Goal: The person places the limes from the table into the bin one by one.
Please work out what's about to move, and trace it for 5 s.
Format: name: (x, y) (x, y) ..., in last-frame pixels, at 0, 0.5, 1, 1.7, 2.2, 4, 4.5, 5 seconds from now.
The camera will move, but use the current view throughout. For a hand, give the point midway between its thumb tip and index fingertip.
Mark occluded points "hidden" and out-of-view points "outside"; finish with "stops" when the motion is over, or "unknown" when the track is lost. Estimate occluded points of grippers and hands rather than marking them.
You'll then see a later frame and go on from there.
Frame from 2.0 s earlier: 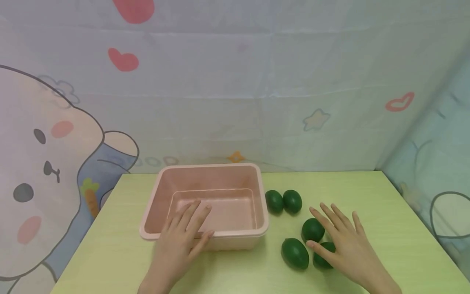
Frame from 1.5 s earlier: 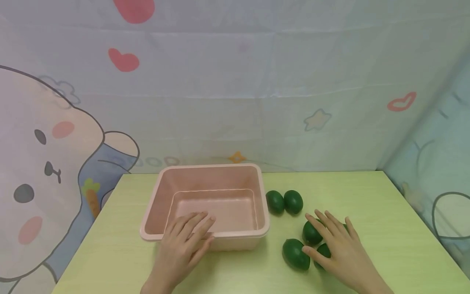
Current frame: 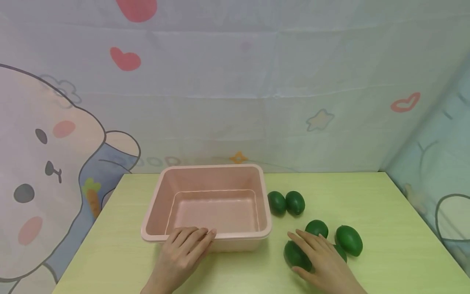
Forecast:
green lime: (297, 256) (297, 256) (298, 257) (298, 257) (297, 257) (300, 250) (299, 247) (300, 244)

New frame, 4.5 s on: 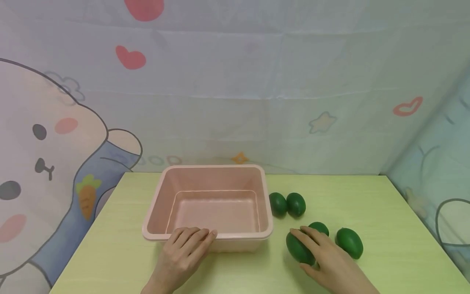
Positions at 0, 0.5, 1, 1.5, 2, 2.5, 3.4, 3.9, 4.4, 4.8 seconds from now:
green lime: (300, 248) (301, 245) (301, 239) (300, 230) (296, 223) (291, 213) (277, 195) (270, 184) (260, 176) (249, 170)
right hand: (288, 241) (288, 237) (288, 232) (287, 224) (285, 219) (279, 210) (266, 194) (260, 183) (251, 177) (241, 171)

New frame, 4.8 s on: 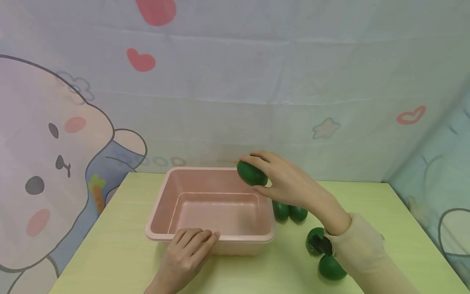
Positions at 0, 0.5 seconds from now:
green lime: (252, 172) (240, 169)
right hand: (244, 173) (234, 170)

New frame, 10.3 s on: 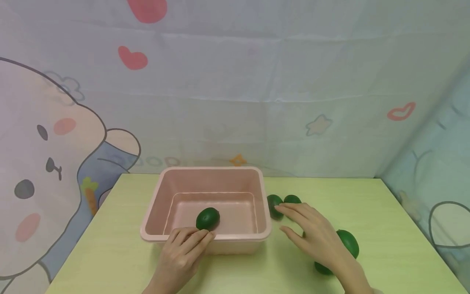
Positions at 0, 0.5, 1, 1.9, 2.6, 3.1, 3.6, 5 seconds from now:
right hand: (274, 214) (285, 223) (296, 232) (313, 242) (314, 249) (313, 252) (314, 254) (314, 256)

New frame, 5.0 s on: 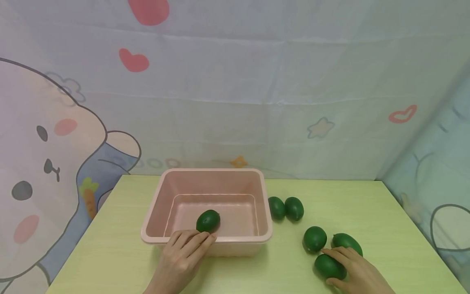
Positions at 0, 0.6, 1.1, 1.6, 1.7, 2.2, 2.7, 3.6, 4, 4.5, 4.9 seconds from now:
green lime: (330, 267) (331, 265) (329, 263) (325, 255) (323, 252) (321, 248) (319, 242) (311, 231) (309, 227) (305, 218) (302, 213)
right hand: (316, 259) (316, 257) (315, 254) (311, 247) (310, 245) (308, 242) (306, 236) (300, 225) (298, 221) (294, 214) (291, 210)

